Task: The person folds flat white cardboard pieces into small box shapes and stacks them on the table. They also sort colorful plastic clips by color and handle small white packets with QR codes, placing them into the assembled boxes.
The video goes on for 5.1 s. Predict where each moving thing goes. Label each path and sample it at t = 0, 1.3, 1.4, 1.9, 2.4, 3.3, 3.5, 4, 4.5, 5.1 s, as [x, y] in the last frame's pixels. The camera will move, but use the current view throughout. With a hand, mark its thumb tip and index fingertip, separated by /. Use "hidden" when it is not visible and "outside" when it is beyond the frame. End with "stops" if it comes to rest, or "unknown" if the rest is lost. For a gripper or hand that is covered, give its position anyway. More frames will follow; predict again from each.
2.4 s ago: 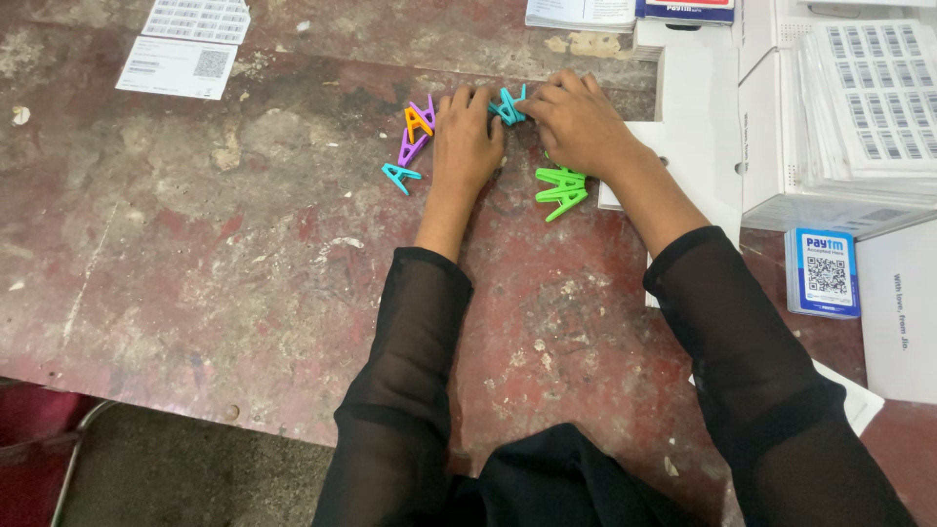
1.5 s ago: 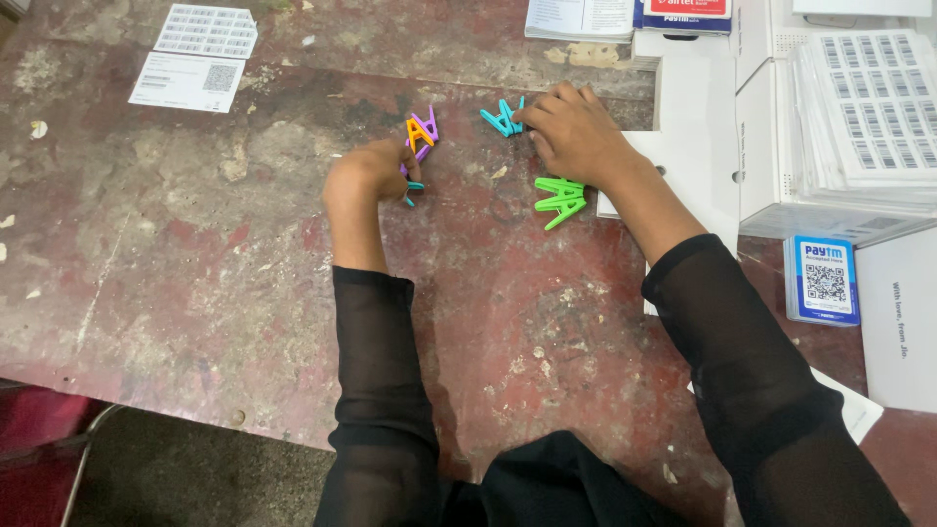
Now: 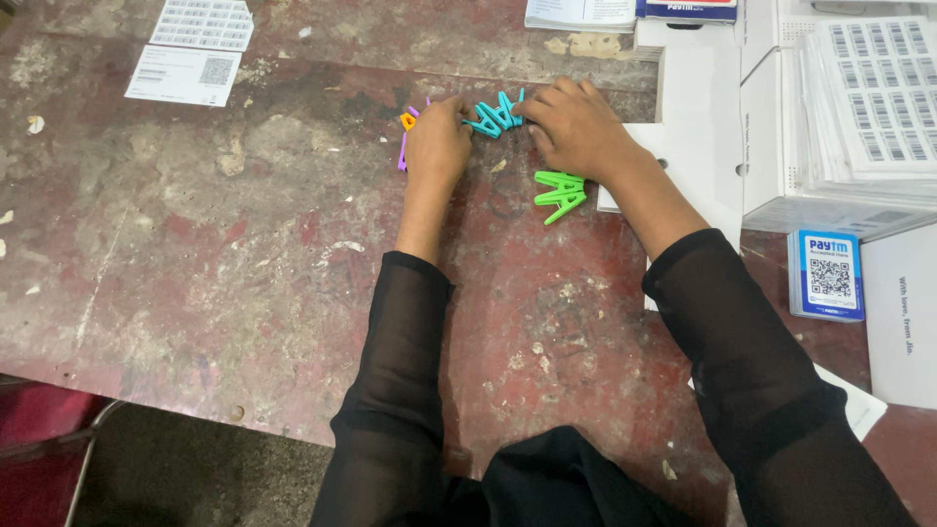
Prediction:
purple plastic clip: [403, 152] [403, 152] [403, 152] [403, 152] [403, 152] [383, 177] [382, 180] [394, 169] [432, 180] [475, 227]
purple plastic clip: [419, 108] [419, 108] [419, 108] [419, 108] [419, 108] [419, 108] [420, 122] [437, 149] [477, 237] [480, 265]
left hand: [468, 129]/[465, 116] [471, 129]/[468, 115] [470, 128]/[466, 112] [471, 129]/[463, 104] [415, 116]/[419, 93] [395, 182]/[391, 172] [403, 165]/[389, 172] [394, 162]/[403, 148] [433, 178]/[432, 169] [461, 230]/[461, 218]
right hand: [534, 135]/[518, 114] [533, 133]/[515, 112] [533, 133]/[515, 112] [527, 134]/[516, 113] [524, 118]/[524, 102] [458, 152]/[446, 133] [461, 131]/[432, 111] [462, 150]/[450, 139] [493, 244]/[487, 225] [497, 275]/[489, 259]

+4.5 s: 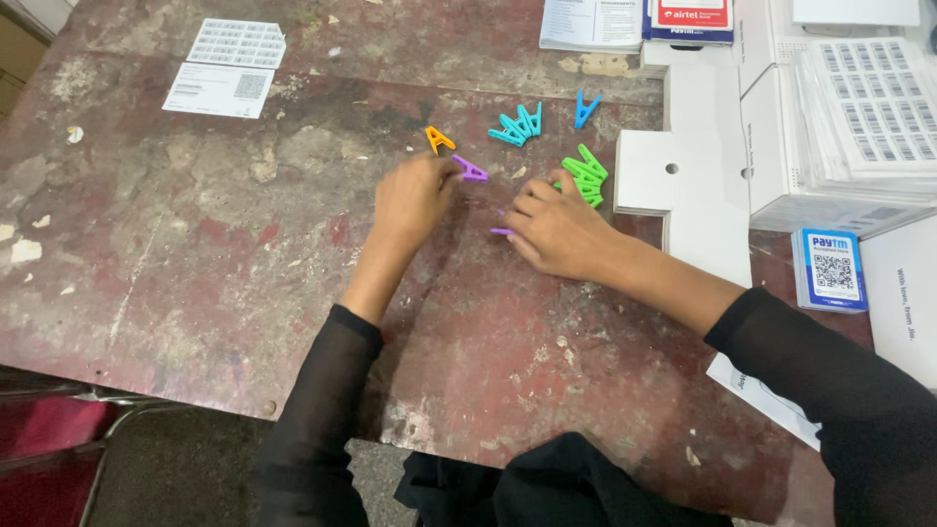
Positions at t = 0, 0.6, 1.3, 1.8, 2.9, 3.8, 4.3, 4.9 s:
purple plastic clip: [470, 171] [508, 215] [510, 226] [511, 228] [505, 229] [457, 192] stops
purple plastic clip: [502, 231] [507, 256] [507, 245] [506, 245] [505, 244] [458, 205] stops
left hand: [459, 178]/[458, 170] [486, 226]/[486, 215] [485, 236]/[488, 227] [486, 243]/[489, 228] [485, 240]/[484, 225] [437, 202]/[437, 191] [433, 214]/[433, 190] [424, 148]/[446, 132]
right hand: [515, 241]/[509, 222] [520, 267]/[513, 252] [530, 260]/[511, 247] [529, 256]/[512, 238] [521, 256]/[514, 234] [525, 252]/[521, 235] [527, 256]/[524, 241] [528, 255]/[527, 244]

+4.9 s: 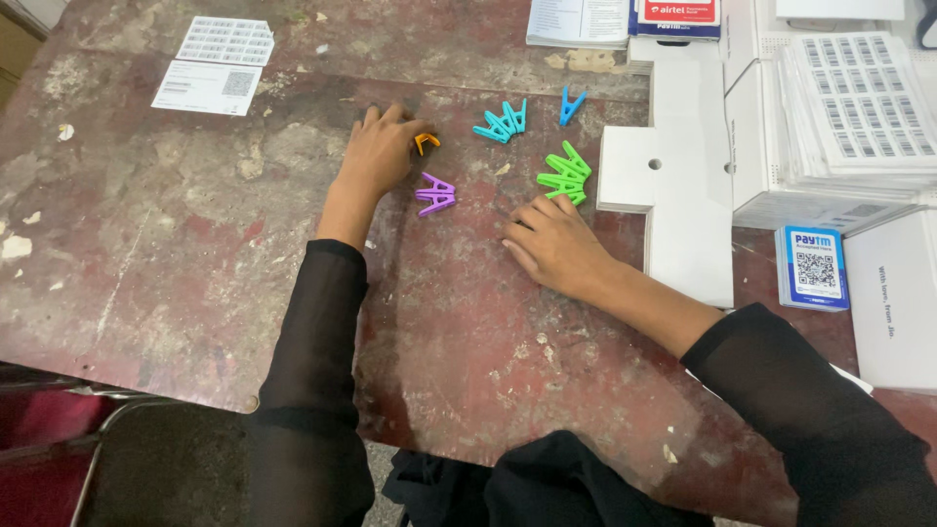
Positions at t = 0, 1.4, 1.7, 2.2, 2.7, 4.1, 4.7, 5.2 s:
orange plastic clip: [426, 142] [498, 202] [499, 181] stops
blue plastic clip: [570, 107] [570, 107] [570, 107] [570, 107] [570, 107] [498, 259] [493, 271] [496, 255]
left hand: [408, 143]/[429, 127] [481, 225]/[471, 192] [490, 236]/[492, 208] [497, 238]/[493, 194] [496, 237]/[501, 200] [482, 273]/[491, 226] [482, 242]/[481, 234] [375, 191]/[358, 147]
right hand: [511, 249]/[509, 238] [519, 214]/[521, 196] [517, 192]/[519, 175] [513, 193]/[517, 177] [512, 190]/[519, 170] [533, 287]/[516, 275] [534, 296]/[516, 283] [536, 285]/[515, 268]

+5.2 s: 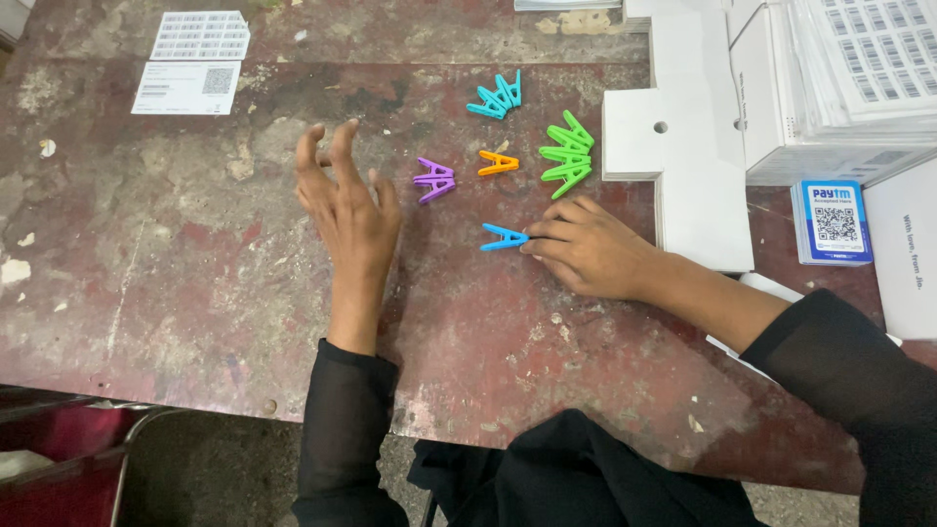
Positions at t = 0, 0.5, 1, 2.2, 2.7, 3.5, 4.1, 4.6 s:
blue plastic clip: [505, 237] [500, 237] [496, 236] [471, 231] stops
white QR code booklets: [761, 329] [761, 329] [761, 329] [844, 346] [866, 361] [850, 371] [822, 377] [633, 315]
left hand: [373, 180]/[350, 134] [497, 259]/[494, 218] [488, 253]/[487, 225] [721, 375]/[736, 308] [720, 360]/[786, 317] [718, 361]/[786, 325] [719, 398]/[759, 351] [571, 280]/[575, 257]
right hand: [549, 264]/[526, 249] [545, 264]/[522, 244] [563, 263]/[518, 244] [765, 412]/[784, 273] [751, 352]/[787, 261] [746, 360]/[785, 286] [737, 379]/[783, 313] [573, 298]/[607, 228]

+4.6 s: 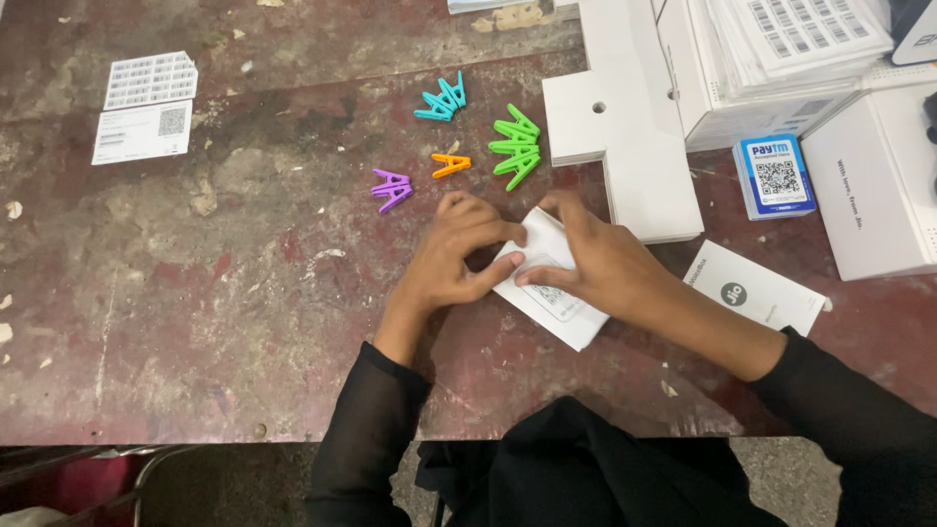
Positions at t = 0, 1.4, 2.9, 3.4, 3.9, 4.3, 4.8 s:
white QR code booklets: [553, 284] [545, 264] [545, 278] stops
folded Jio warranty leaflet: [753, 297] [722, 297] [611, 120] [509, 201] [500, 206] [499, 197] [513, 201]
left hand: [518, 263]/[520, 241] [526, 246]/[513, 188] [407, 215]/[474, 169] [486, 234]/[457, 150] [491, 228]/[503, 207] [488, 220]/[429, 156] [487, 218]/[494, 190]
right hand: [523, 280]/[549, 209] [724, 318]/[737, 299] [699, 82]/[726, 52] [566, 233]/[574, 220] [529, 211]/[533, 165] [541, 208]/[548, 194] [538, 195]/[533, 175]

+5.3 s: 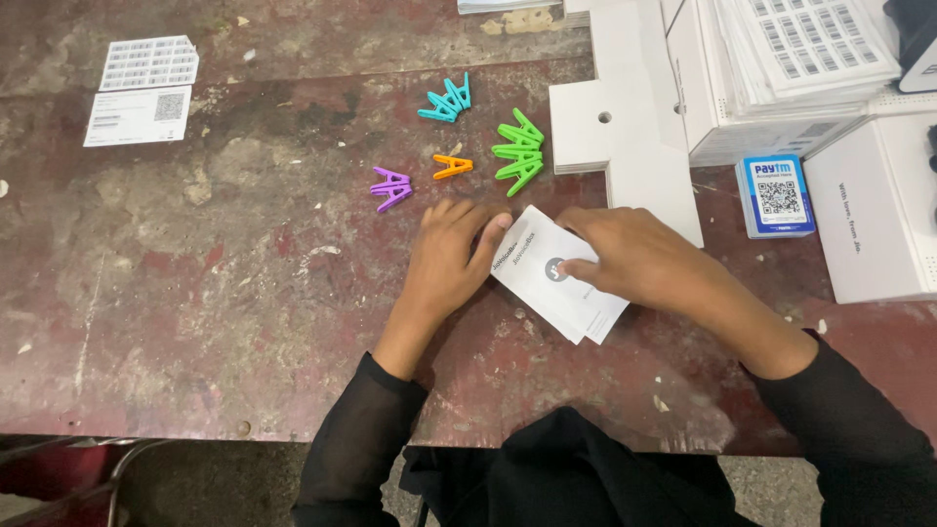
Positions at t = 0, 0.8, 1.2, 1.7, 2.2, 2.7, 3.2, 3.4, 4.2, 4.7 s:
folded Jio warranty leaflet: [562, 274] [555, 275] [559, 277] [550, 229] [554, 210] [531, 230] stops
left hand: [506, 222]/[505, 213] [530, 257]/[520, 214] [527, 255]/[521, 215] [484, 226]/[471, 164] [490, 211]/[426, 149] [488, 234]/[505, 210] [521, 249]/[487, 199] [524, 253]/[504, 205] [511, 242]/[516, 225] [510, 244]/[511, 216]
right hand: [561, 272]/[566, 236] [554, 273]/[548, 218] [558, 274]/[543, 202] [554, 210]/[557, 200] [576, 192]/[563, 181] [550, 220]/[545, 203] [542, 235]/[561, 191] [542, 240]/[592, 157] [536, 245]/[538, 228] [532, 241]/[533, 219]

